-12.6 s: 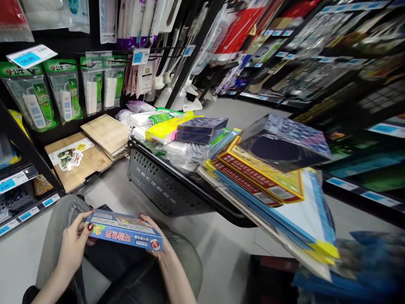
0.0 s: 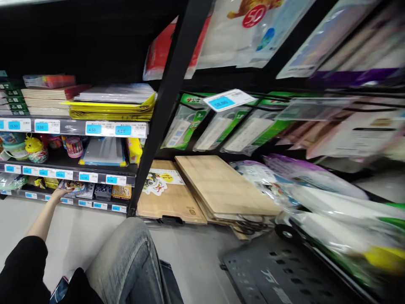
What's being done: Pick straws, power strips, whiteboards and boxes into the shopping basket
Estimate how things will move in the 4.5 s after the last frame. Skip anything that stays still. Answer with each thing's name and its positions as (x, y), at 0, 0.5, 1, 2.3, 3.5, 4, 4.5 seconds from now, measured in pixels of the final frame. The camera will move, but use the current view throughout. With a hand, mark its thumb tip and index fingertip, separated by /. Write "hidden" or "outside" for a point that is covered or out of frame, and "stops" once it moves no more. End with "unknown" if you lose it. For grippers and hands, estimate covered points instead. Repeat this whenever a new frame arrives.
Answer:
blue board game box with yellow cartoon cover: (73, 188) (67, 200) outside outside hidden hidden hidden
left hand: (71, 189)/(68, 191) (57, 212)/(55, 206) (140, 260)/(143, 251) (183, 259)/(183, 261) unknown

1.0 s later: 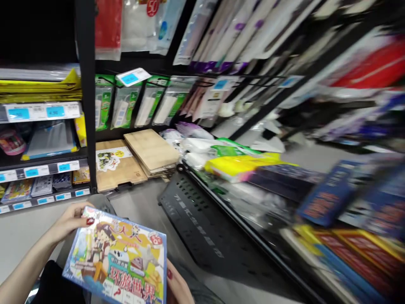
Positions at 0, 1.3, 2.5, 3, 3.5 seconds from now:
blue board game box with yellow cartoon cover: (119, 258) (157, 249) hidden hidden hidden
left hand: (92, 220)/(96, 215) (130, 208)/(131, 210) unknown
right hand: (170, 268)/(156, 250) (182, 283)/(175, 259) unknown

